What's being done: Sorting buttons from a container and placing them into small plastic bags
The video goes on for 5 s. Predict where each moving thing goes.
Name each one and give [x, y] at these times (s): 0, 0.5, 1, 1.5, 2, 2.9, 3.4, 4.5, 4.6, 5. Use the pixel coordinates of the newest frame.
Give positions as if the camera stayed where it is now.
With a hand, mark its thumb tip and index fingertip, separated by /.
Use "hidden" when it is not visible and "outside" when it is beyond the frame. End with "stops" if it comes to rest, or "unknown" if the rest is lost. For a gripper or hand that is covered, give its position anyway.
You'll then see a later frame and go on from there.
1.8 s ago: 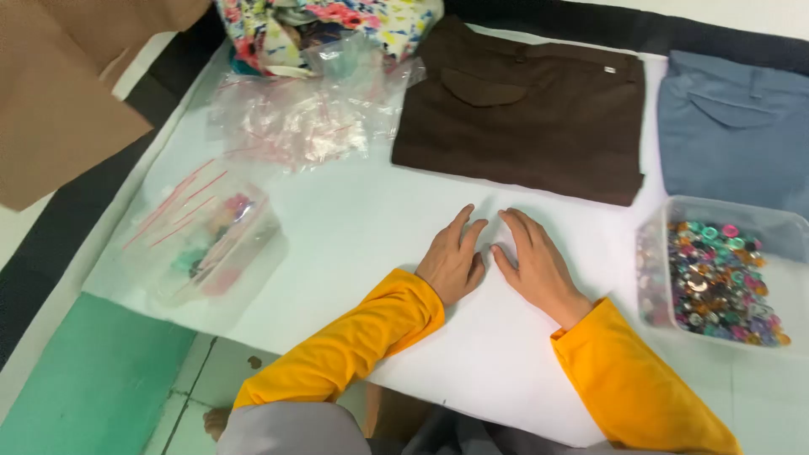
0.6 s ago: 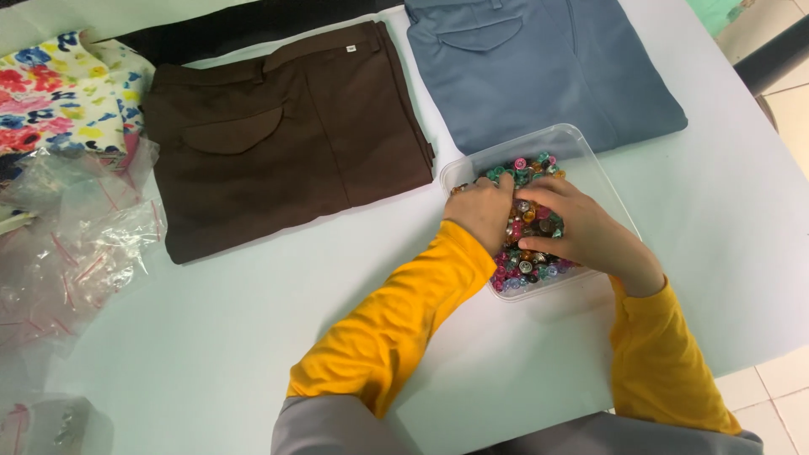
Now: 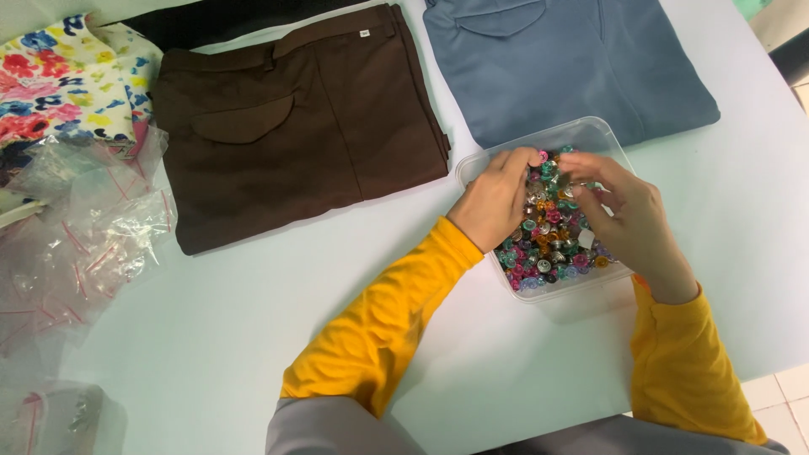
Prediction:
left hand: [517, 180]/[538, 161] [534, 220]/[534, 200] [516, 201]/[532, 178] [520, 249]/[552, 187] [526, 191]/[545, 161] [521, 218]/[517, 210] [536, 204]/[544, 192] [510, 202]/[520, 198] [524, 208]/[538, 182] [540, 207]/[551, 182]
right hand: [577, 189]/[563, 162] [547, 237]/[540, 197] [560, 205]/[552, 194] [543, 240]/[539, 206] [554, 218]/[547, 196] [586, 194]/[564, 181] [577, 198]/[569, 181] [556, 211]/[553, 208] [562, 204]/[559, 200] [557, 203]/[550, 200]

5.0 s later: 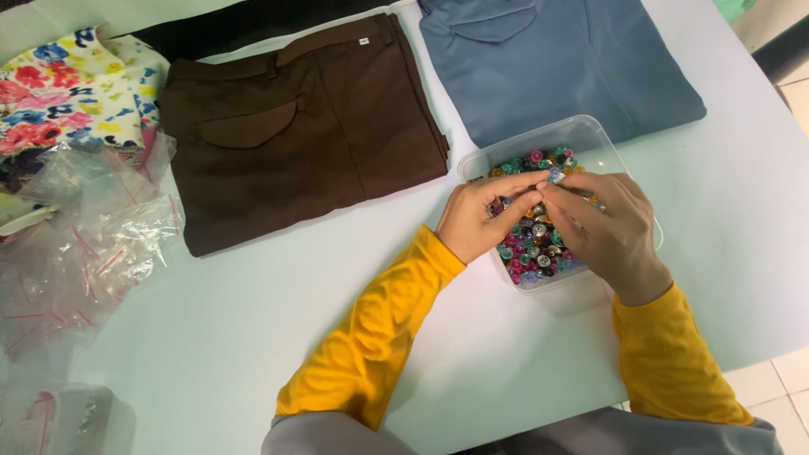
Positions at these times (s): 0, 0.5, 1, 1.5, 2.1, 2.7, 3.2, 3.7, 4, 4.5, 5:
round dark brown button: hidden [383, 273] [357, 263] stops
round dark brown button: hidden [405, 307] [386, 253] stops
left hand: [537, 194]/[547, 170] [383, 277]/[384, 267] [360, 271]/[357, 251] [362, 273]/[357, 257] [493, 261]/[504, 232] [499, 219]/[509, 185] [518, 188]/[513, 178] [516, 196]/[519, 165] [505, 199]/[511, 195] [500, 199]/[508, 184] [498, 199]/[506, 192]
right hand: [553, 191]/[546, 188] [395, 313]/[393, 296] [379, 263]/[376, 257] [375, 265]/[370, 251] [506, 178]/[506, 146] [529, 227]/[525, 170] [548, 181]/[533, 164] [541, 181]/[536, 156] [532, 226]/[535, 197] [543, 197]/[533, 176] [532, 192]/[532, 186]

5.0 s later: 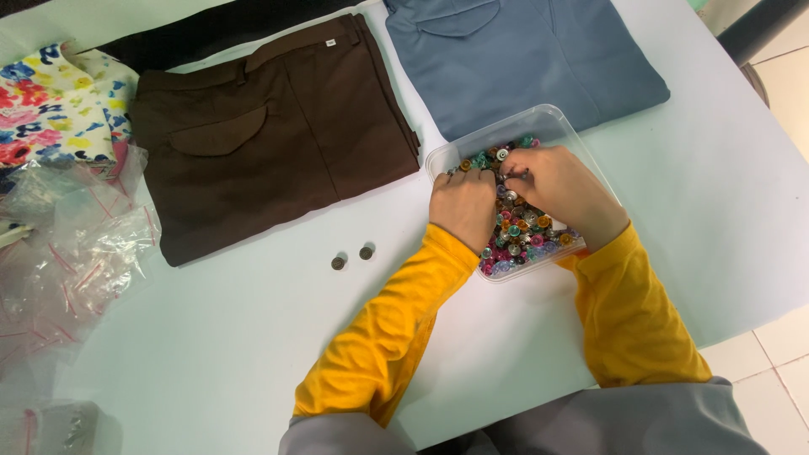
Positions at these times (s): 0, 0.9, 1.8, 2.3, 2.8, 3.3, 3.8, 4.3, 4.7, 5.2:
round dark brown button: hidden hidden [347, 286] [311, 270] [318, 265] [313, 266] stops
left hand: [477, 193]/[485, 185] [483, 170]/[479, 160] [283, 292]/[275, 281] [287, 279]/[284, 277] [287, 278]/[281, 272] [289, 285]/[285, 278] [289, 286]/[280, 270] [332, 303]/[332, 292] [437, 258]/[442, 240] [493, 218]/[492, 162]
right hand: [509, 184]/[510, 178] [502, 163]/[496, 153] [335, 295]/[327, 296] [296, 277]/[289, 277] [302, 272]/[301, 272] [295, 274]/[296, 277] [301, 279]/[297, 279] [339, 306]/[334, 296] [503, 240]/[506, 242] [512, 227]/[503, 163]

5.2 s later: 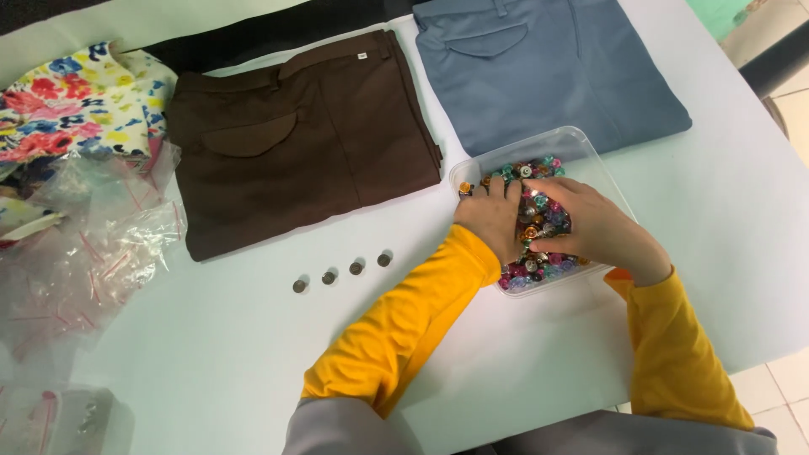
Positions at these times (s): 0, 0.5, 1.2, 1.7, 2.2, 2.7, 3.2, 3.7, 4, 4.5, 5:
round dark brown button: hidden hidden hidden hidden hidden hidden [552, 201] [553, 201] [553, 226] [410, 290] [395, 281]
left hand: [511, 237]/[513, 182] [521, 228]/[513, 214] [516, 238]/[517, 223] [516, 215]/[516, 211] [511, 215]/[510, 218] [517, 234]/[518, 218] [516, 232]/[523, 225] [538, 207]/[540, 200] [472, 250]/[482, 231] [381, 319]/[369, 309] [374, 304]/[364, 302]
right hand: [532, 248]/[526, 185] [549, 220]/[539, 208] [534, 246]/[526, 212] [557, 205]/[552, 199] [535, 220]/[529, 215] [548, 208]/[549, 210] [568, 204]/[562, 195] [564, 208]/[562, 200] [553, 229]/[556, 233] [404, 302]/[406, 297] [386, 287]/[387, 288]

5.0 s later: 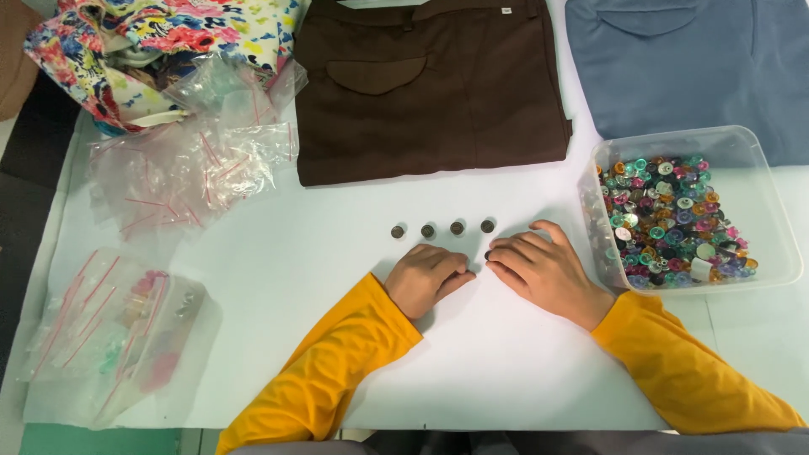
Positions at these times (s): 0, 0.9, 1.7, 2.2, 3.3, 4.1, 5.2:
round dark brown button: [469, 270] [459, 253] stops
left hand: [469, 272]/[460, 268] [460, 263]/[458, 250] [641, 240]/[652, 226] [618, 222]/[619, 212] [649, 202]/[656, 155] [680, 194]/[680, 193] [441, 228]/[446, 214]
right hand: [492, 258]/[493, 259] [497, 259]/[495, 252] [673, 214]/[669, 190] [659, 233]/[652, 185] [698, 196]/[680, 171] [730, 171]/[681, 165] [547, 282]/[538, 276]

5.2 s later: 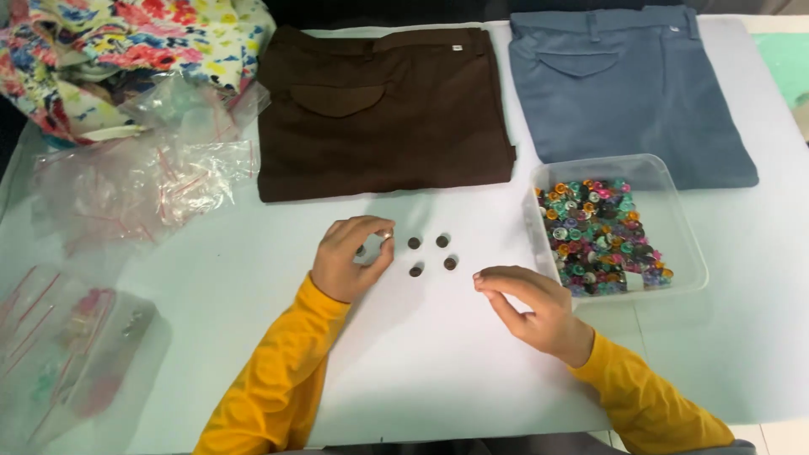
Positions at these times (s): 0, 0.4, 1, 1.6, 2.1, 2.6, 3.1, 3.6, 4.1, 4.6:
round dark brown button: [387, 234] [360, 285] [351, 274] stops
round dark brown button: [478, 278] [394, 308] [385, 273] stops
left hand: [389, 239]/[393, 226] [357, 289]/[356, 281] [355, 283]/[352, 275] [391, 299]/[393, 297] [613, 253]/[622, 223] [569, 231]/[576, 211] [593, 225]/[597, 204] [606, 219]/[615, 189] [618, 223]/[618, 217] [613, 213]/[609, 211]
right hand: [482, 288]/[474, 282] [384, 307]/[385, 302] [381, 279]/[380, 279] [462, 287]/[458, 284] [588, 252]/[583, 219] [569, 263]/[583, 207] [611, 229]/[609, 199] [635, 220]/[617, 196] [638, 219]/[610, 198] [636, 217]/[623, 205]

